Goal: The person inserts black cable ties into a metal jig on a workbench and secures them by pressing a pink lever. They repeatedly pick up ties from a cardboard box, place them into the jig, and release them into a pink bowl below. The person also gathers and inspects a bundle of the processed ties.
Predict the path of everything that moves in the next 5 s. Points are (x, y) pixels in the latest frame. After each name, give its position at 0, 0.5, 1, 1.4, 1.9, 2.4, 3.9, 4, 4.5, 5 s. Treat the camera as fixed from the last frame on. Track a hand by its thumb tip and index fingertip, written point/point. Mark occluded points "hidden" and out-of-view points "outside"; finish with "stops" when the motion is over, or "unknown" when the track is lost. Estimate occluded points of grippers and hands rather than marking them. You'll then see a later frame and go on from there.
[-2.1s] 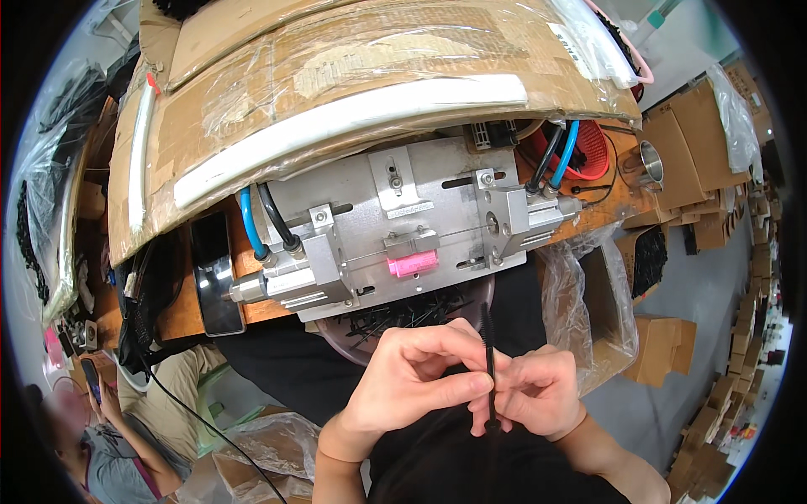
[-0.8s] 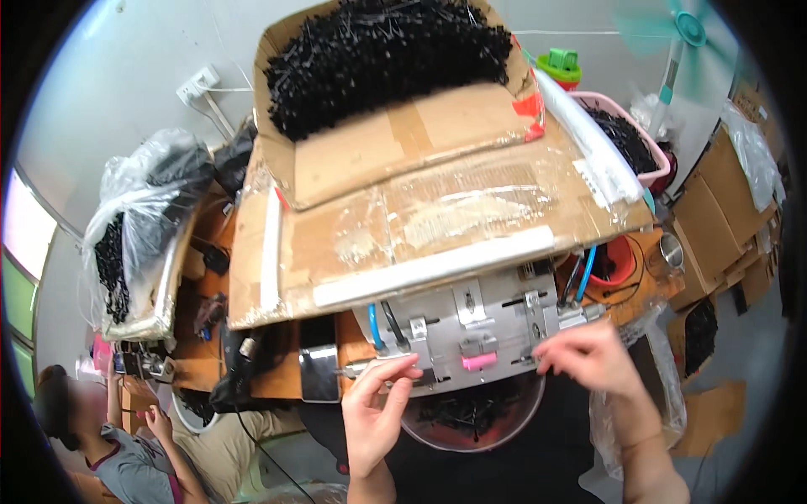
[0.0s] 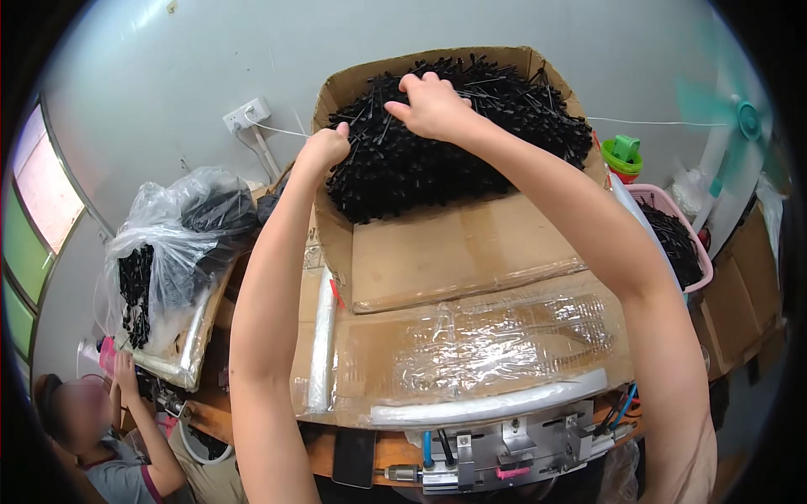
bundle of black cable ties: (385, 132) (382, 146) (383, 145) (384, 129) (430, 158) (500, 273) (495, 284) stops
black cable tie: hidden hidden hidden hidden hidden (412, 310) (406, 302) (405, 320) (424, 368) (516, 469)
black cable tie: hidden hidden hidden hidden hidden hidden hidden (580, 280) (621, 253) (666, 364)
left hand: (346, 124)/(331, 144) (379, 119)/(365, 146) (367, 107)/(370, 131) (362, 93)/(382, 116) (415, 122)/(383, 113) (510, 254)/(467, 223) (418, 354)/(418, 347) (399, 367)/(402, 360) (407, 401)/(407, 387) (509, 493)/(516, 464)
right hand: (387, 109)/(406, 90) (359, 127)/(380, 119) (359, 115)/(371, 116) (361, 91)/(364, 100) (423, 130)/(415, 120) (514, 262)/(504, 241) (597, 300)/(603, 288) (580, 308)/(583, 292) (662, 234)/(637, 228) (691, 399)/(677, 375)

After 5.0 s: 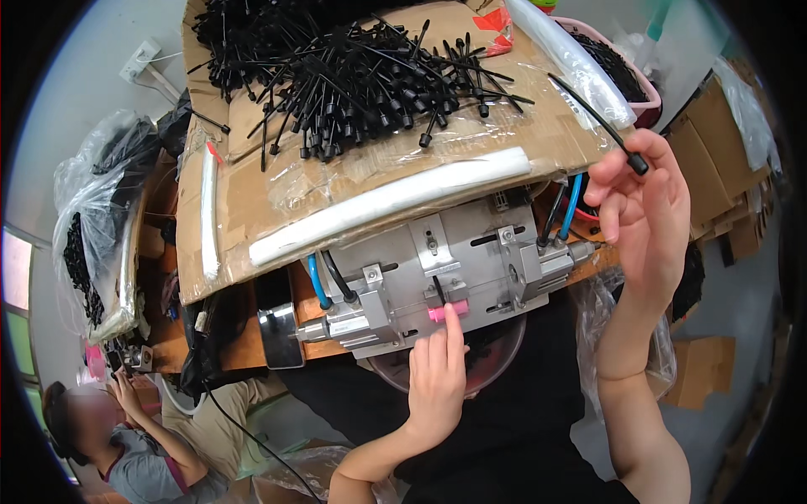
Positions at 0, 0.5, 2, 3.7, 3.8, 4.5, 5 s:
black cable tie: (596, 116) (541, 305) hidden hidden hidden hidden hidden
black cable tie: hidden hidden (375, 103) (452, 372) hidden hidden hidden
black cable tie: hidden hidden (442, 76) (452, 311) (448, 310) hidden hidden
black cable tie: hidden hidden hidden hidden hidden (441, 2) (545, 5)
black cable tie: hidden hidden hidden hidden hidden (355, 120) (317, 158)
left hand: (460, 352)/(450, 307) (448, 359)/(447, 307) (378, 143)/(383, 124) (435, 372)/(409, 323) (409, 350)/(386, 296) (352, 157)/(355, 135) (313, 209)/(313, 187)
right hand: (658, 165)/(623, 135) (530, 316)/(540, 280) (476, 84)/(461, 81) (463, 353)/(450, 315) (466, 351)/(446, 312) outside (604, 10)/(565, 1)

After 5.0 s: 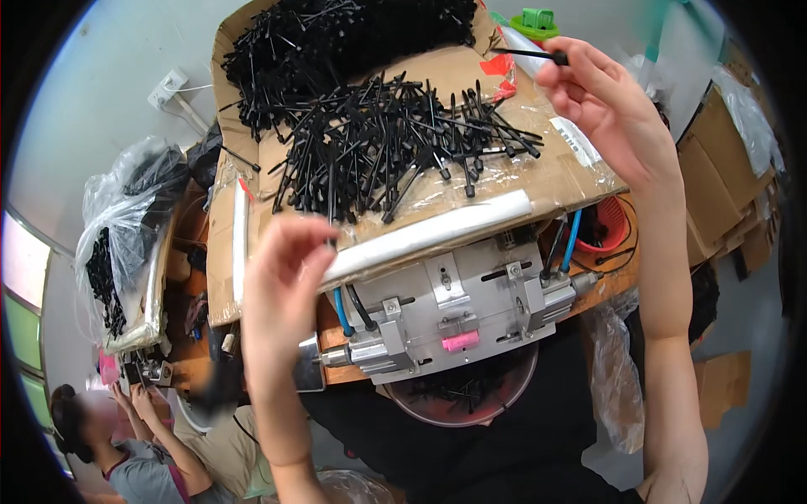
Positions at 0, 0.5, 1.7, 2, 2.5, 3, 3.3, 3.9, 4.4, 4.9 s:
black cable tie: (527, 53) (579, 176) (414, 210) (414, 210) (414, 210) (414, 210) (414, 210) (422, 209) (439, 337) (453, 340)
black cable tie: (333, 208) (458, 338) (460, 341) (456, 337) hidden hidden hidden hidden hidden hidden
black cable tie: hidden hidden (446, 125) (482, 128) (456, 343) (459, 359) hidden hidden hidden hidden
black cable tie: hidden hidden (366, 189) (366, 189) (372, 194) (372, 276) (455, 339) hidden hidden hidden
black cable tie: hidden hidden hidden hidden (450, 161) (455, 160) (449, 103) (466, 339) hidden hidden
left hand: (330, 252)/(331, 233) (458, 389)/(460, 340) (469, 388)/(463, 345) (468, 377)/(464, 333) (388, 242)/(386, 222) (400, 347)/(395, 310) (457, 392)/(458, 342) (392, 242)/(402, 223) (438, 377)/(430, 338) (463, 379)/(460, 334)
right hand: (578, 51)/(544, 47) (624, 237)/(604, 198) (451, 149)/(453, 131) (511, 149)/(504, 136) (465, 384)/(459, 349) (484, 188)/(476, 181) (476, 113)/(453, 105) (472, 384)/(471, 348) (515, 253)/(500, 235) (540, 144)/(535, 131)

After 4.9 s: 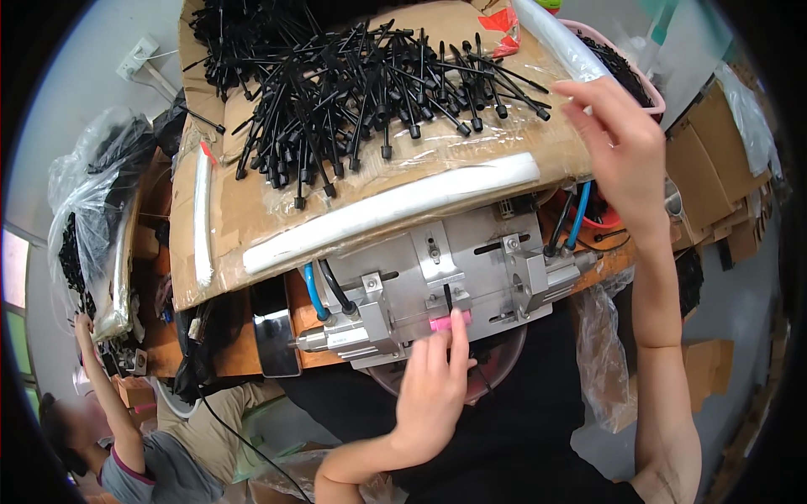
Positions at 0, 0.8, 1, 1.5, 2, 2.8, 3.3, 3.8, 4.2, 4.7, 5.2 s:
black cable tie: hidden (439, 316) (456, 313) hidden hidden hidden hidden hidden hidden hidden hidden
black cable tie: hidden hidden (605, 36) (464, 317) hidden hidden hidden hidden hidden hidden hidden
black cable tie: hidden (405, 109) (405, 109) (411, 103) (440, 314) (461, 321) hidden hidden hidden hidden hidden
black cable tie: hidden hidden hidden hidden hidden (359, 144) (401, 176) (452, 313) hidden hidden hidden
black cable tie: hidden hidden hidden hidden hidden (427, 106) (490, 43) (601, 148) (468, 315) (453, 319) (453, 319)
left hand: (459, 359)/(458, 311) (443, 374)/(444, 328) (456, 366)/(458, 318) (401, 173)/(397, 142) (451, 368)/(444, 322) (401, 220)/(402, 193) (381, 248)/(391, 227) (452, 363)/(459, 312) (378, 204)/(380, 175) (344, 187)/(350, 167) (353, 172)/(354, 163)
right hand: (566, 104)/(562, 88) outside (647, 62)/(608, 34) (473, 365)/(467, 332) (478, 365)/(484, 308) (448, 139)/(438, 132) (556, 40)/(517, 34) (633, 221)/(617, 184) (478, 363)/(473, 326) (479, 341)/(466, 306) (456, 118)/(461, 110)

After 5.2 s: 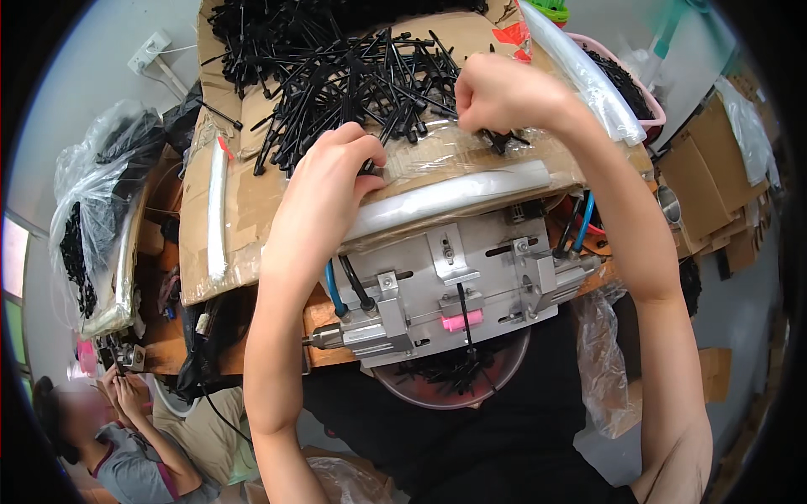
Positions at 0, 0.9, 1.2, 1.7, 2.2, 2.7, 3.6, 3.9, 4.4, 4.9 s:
black cable tie: (358, 126) (455, 313) (463, 312) hidden hidden hidden hidden hidden hidden hidden
black cable tie: (448, 111) (604, 130) (624, 156) (459, 315) hidden hidden hidden hidden hidden hidden
black cable tie: hidden hidden hidden (410, 107) (391, 181) (463, 315) hidden hidden hidden hidden
black cable tie: hidden hidden hidden hidden (407, 91) (499, 69) (466, 314) (469, 348) hidden hidden
black cable tie: hidden hidden hidden hidden hidden (446, 152) (446, 152) (437, 150) (555, 112) (494, 342)
black cable tie: hidden hidden hidden hidden hidden hidden (383, 148) (350, 65) (458, 314) hidden
left hand: (372, 174)/(373, 165) (466, 359)/(460, 317) (462, 362)/(468, 312) (410, 151)/(416, 124) (367, 239)/(379, 218) (461, 374)/(467, 323) (376, 184)/(384, 168) (298, 51)/(325, 53) (459, 365)/(459, 318) (459, 341)/(460, 285)
right hand: (470, 127)/(474, 119) (645, 166)/(617, 143) (636, 221)/(631, 196) (469, 364)/(464, 324) (415, 115)/(417, 88) (545, 79)/(516, 67) (476, 364)/(469, 320) (484, 146)/(477, 143) (576, 146)/(555, 132) (494, 361)/(500, 321)

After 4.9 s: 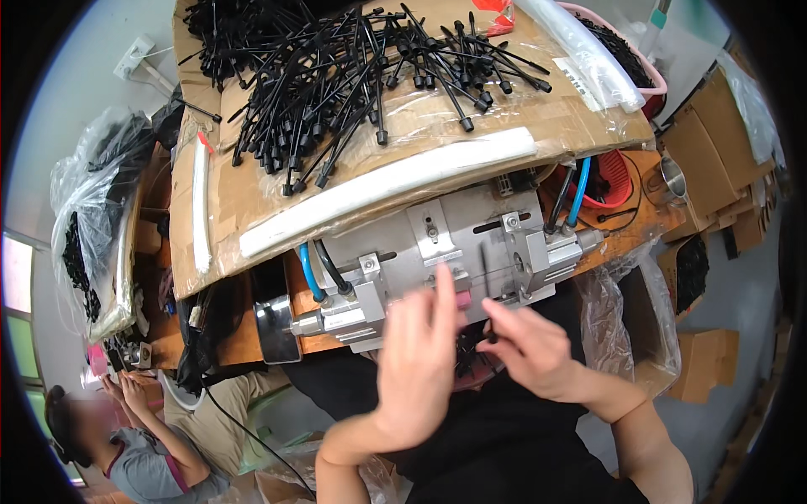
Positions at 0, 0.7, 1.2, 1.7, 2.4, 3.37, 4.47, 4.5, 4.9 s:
black cable tie: hidden (435, 285) (447, 297) (450, 303) hidden hidden hidden hidden hidden
black cable tie: hidden hidden hidden (391, 150) (452, 297) hidden hidden hidden hidden
black cable tie: hidden hidden (434, 95) (435, 78) (592, 109) (461, 300) hidden hidden hidden
black cable tie: hidden hidden hidden hidden hidden hidden (369, 140) (366, 146) (374, 157)
black cable tie: hidden hidden hidden hidden hidden hidden (448, 48) (448, 48) outside
left hand: (446, 323)/(442, 265) (444, 345)/(440, 298) (458, 344)/(458, 297) (349, 183)/(357, 161) (457, 347)/(455, 303) (393, 287)/(394, 234) (328, 156)/(332, 145) (331, 162)/(334, 151) (329, 202)/(342, 181)
right hand: (485, 344)/(487, 302) (455, 113)/(466, 85) (506, 116)/(504, 114) (434, 77)/(437, 88) (664, 164)/(615, 127) (474, 348)/(476, 295) (463, 78)/(457, 72) (468, 75)/(461, 68) outside

